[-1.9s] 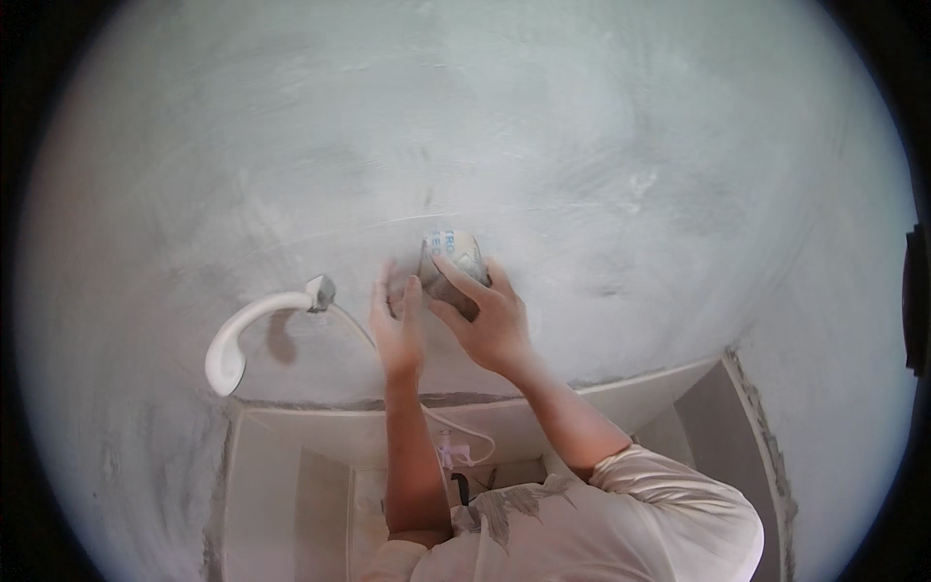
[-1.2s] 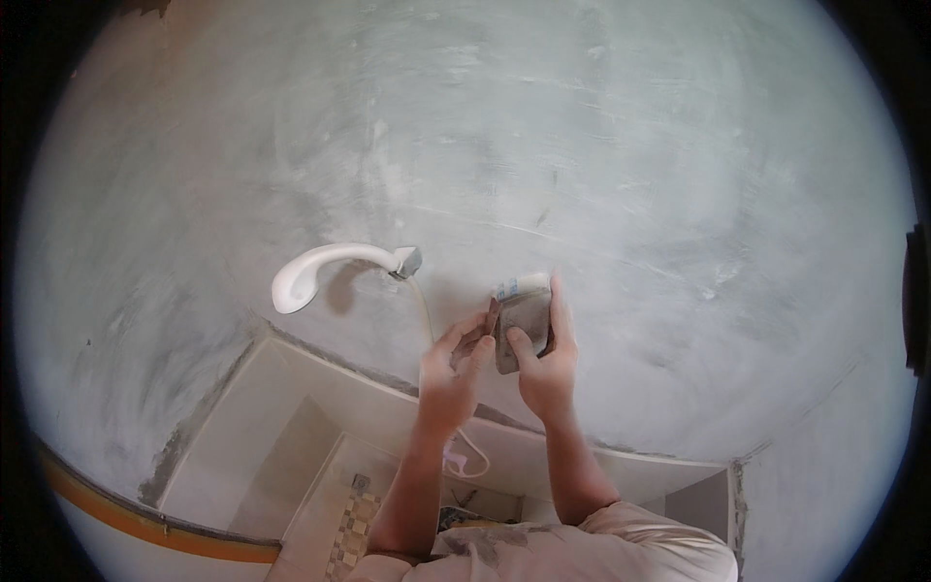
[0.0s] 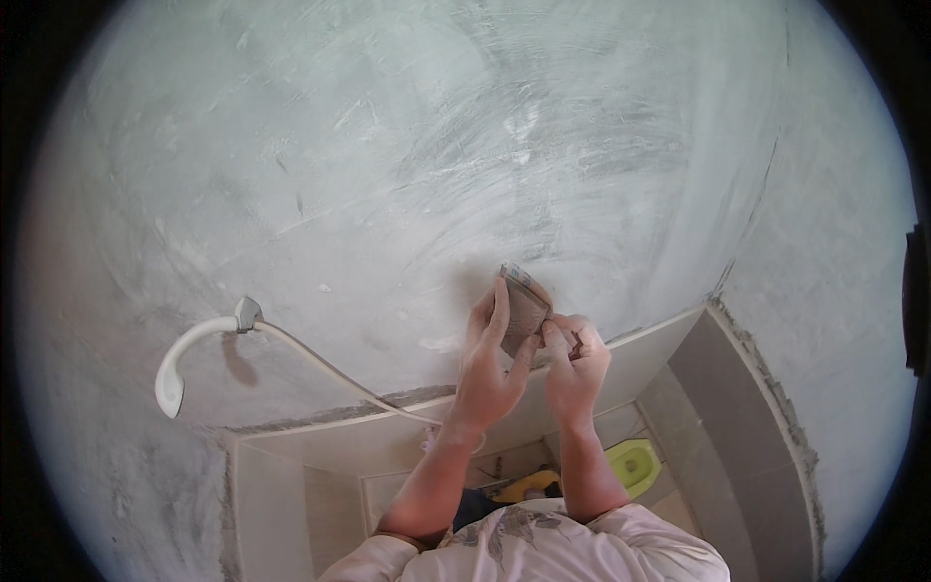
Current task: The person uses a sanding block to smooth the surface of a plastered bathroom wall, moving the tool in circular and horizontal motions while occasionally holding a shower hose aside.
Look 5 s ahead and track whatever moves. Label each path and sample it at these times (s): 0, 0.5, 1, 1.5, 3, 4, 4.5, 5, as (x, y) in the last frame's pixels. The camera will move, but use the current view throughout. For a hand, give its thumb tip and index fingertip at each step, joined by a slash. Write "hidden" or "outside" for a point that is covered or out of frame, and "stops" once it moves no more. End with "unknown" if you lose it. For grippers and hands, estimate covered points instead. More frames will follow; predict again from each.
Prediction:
sanding block with sandpaper: (522, 308) (492, 256) (357, 74) (229, 33) outside (266, 9) outside (300, 7)
left hand: (531, 339)/(499, 279) (485, 298)/(489, 242) (352, 106)/(362, 67) (288, 59)/(305, 24) (272, 18)/outside (271, 28)/outside outside (292, 25)/outside
right hand: (548, 328)/(546, 320) (569, 313)/(506, 288) (460, 66)/(479, 9) (462, 71)/(474, 14) outside (430, 34)/outside (416, 34)/outside (427, 36)/outside

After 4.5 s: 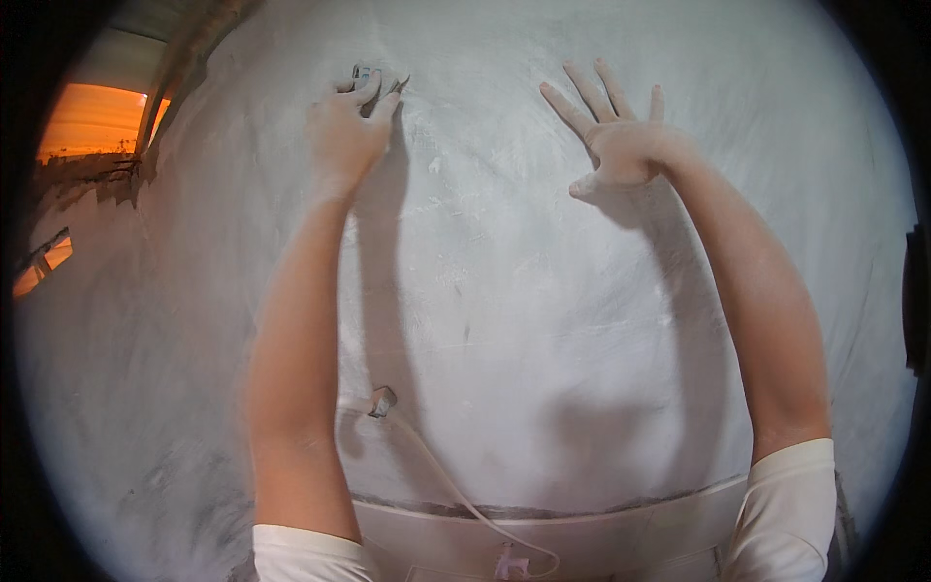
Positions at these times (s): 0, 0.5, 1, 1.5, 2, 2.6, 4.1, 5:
sanding block with sandpaper: (374, 95) (489, 143) (383, 121) (438, 131) (423, 133) (448, 142) (495, 156) (467, 121)
left hand: (420, 111)/(417, 92) (482, 159)/(482, 128) (429, 141)/(423, 119) (445, 154)/(440, 125) (434, 151)/(432, 124) (441, 144)/(438, 121) (492, 175)/(486, 150) (469, 131)/(468, 112)

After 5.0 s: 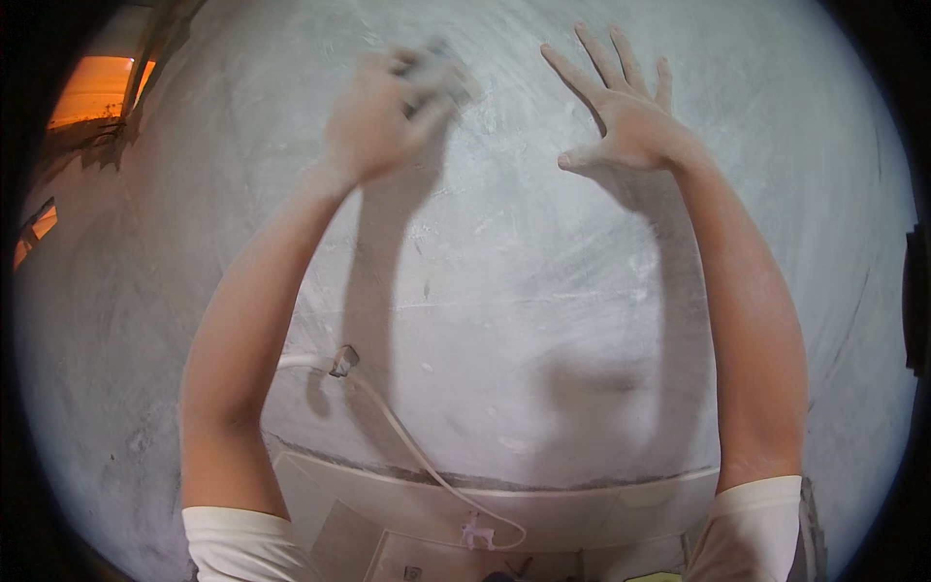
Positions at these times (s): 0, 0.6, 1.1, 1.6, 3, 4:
sanding block with sandpaper: (436, 79) (447, 59) (412, 48) (410, 41) (459, 41) (554, 154)
left hand: (437, 89)/(439, 69) (436, 66)/(422, 49) (438, 65)/(439, 45) (462, 61)/(465, 48) (492, 76)/(499, 56) (538, 152)/(545, 125)
right hand: (568, 161)/(543, 55) (580, 165)/(563, 56) (584, 169)/(572, 55) (588, 185)/(586, 70) (594, 192)/(602, 78) (584, 371)/(652, 302)

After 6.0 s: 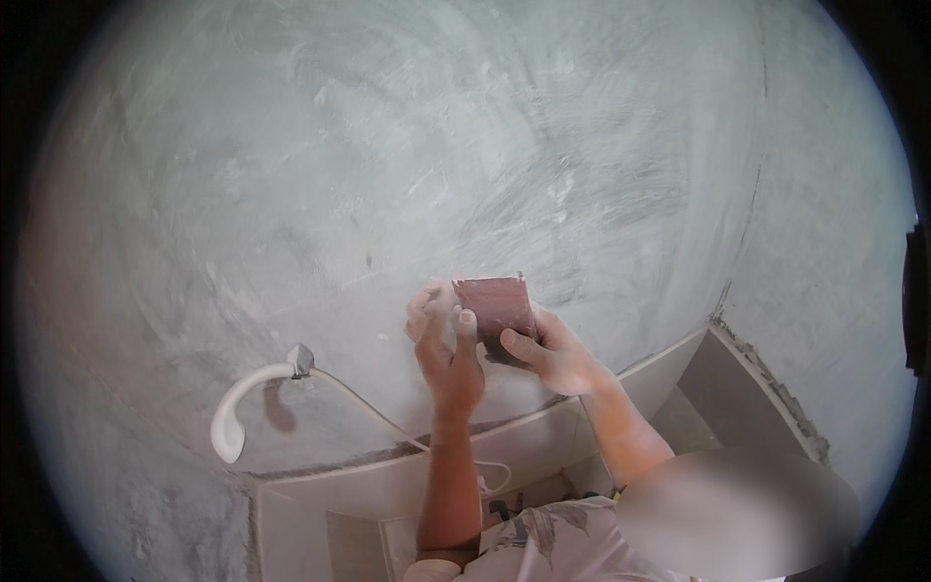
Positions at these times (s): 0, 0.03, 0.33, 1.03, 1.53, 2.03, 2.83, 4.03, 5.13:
sanding block with sandpaper: (495, 313) (497, 312) (496, 307) (543, 192) (496, 209) (539, 136) (555, 229) (467, 206) (458, 182)
left hand: (460, 311)/(449, 287) (460, 307)/(447, 284) (474, 327)/(481, 328) (417, 225)/(398, 180) (321, 103)/(311, 59) (334, 112)/(331, 66) (340, 117)/(338, 73) (319, 141)/(319, 94) (318, 209)/(322, 163)
right hand: (498, 335)/(480, 302) (497, 340)/(478, 306) (502, 335)/(493, 266) (524, 223)/(540, 172) (492, 222)/(502, 177) (525, 147)/(540, 115) (538, 221)/(555, 193) (460, 221)/(449, 190) (463, 202)/(445, 167)

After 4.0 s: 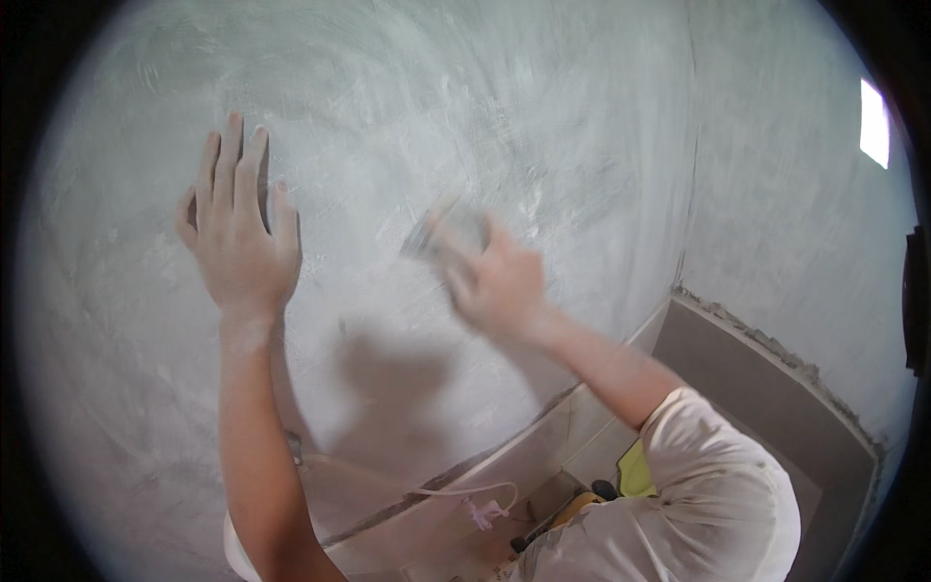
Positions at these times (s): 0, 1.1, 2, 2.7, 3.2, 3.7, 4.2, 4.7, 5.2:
sanding block with sandpaper: (448, 239) (433, 213) (438, 139) (468, 162) (463, 122) (513, 75) (384, 194) (409, 74) (405, 56)
left hand: (269, 189)/(263, 131) (279, 271)/(275, 216) (262, 150)/(233, 90) (228, 71)/(152, 52) (205, 84)/(134, 60) (241, 114)/(174, 65) (216, 180)/(190, 114) (202, 183)/(182, 117) (199, 195)/(182, 130)
right hand: (444, 257)/(424, 224) (442, 235)/(416, 199) (430, 169)/(421, 119) (451, 187)/(458, 134) (450, 151)/(446, 101) (498, 91)/(498, 56) (390, 215)/(365, 171) (411, 107)/(385, 66) (391, 81)/(376, 51)

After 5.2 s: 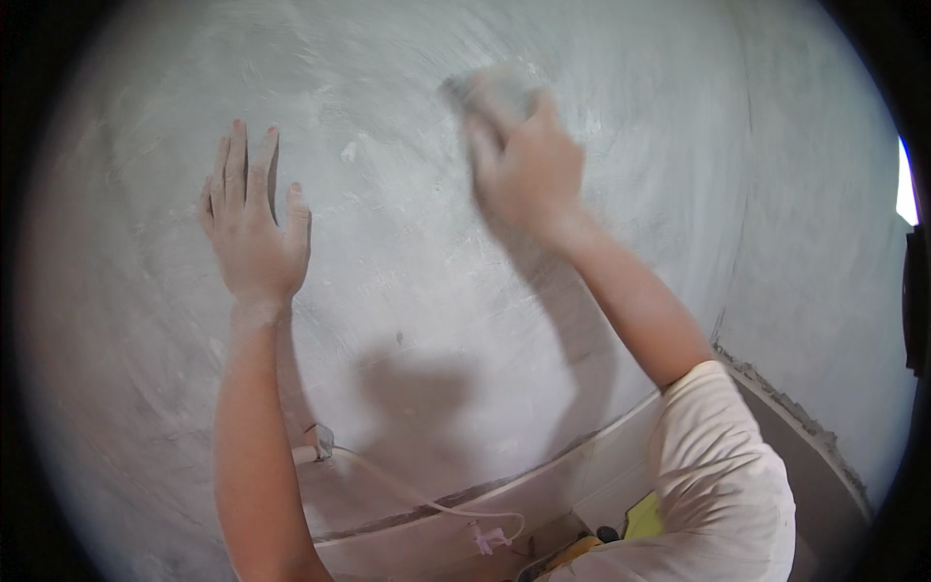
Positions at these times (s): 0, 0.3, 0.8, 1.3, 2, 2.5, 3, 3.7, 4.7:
sanding block with sandpaper: (492, 100) (518, 66) (437, 194) (426, 220) (472, 42) (449, 54) (440, 119) (430, 151) (364, 176)
left hand: (283, 193)/(275, 129) (285, 190)/(275, 131) (283, 190)/(272, 132) (282, 177)/(269, 117) (369, 198)/(384, 47) (366, 194)/(374, 35) (449, 132)/(425, 141) (451, 147)/(401, 122) (400, 198)/(343, 129)
right hand: (478, 123)/(466, 91) (489, 93)/(486, 52) (440, 225)/(410, 190) (427, 251)/(400, 231) (469, 72)/(458, 42) (431, 88)/(424, 49) (459, 164)/(471, 51) (468, 157)/(439, 124) (411, 178)/(412, 186)

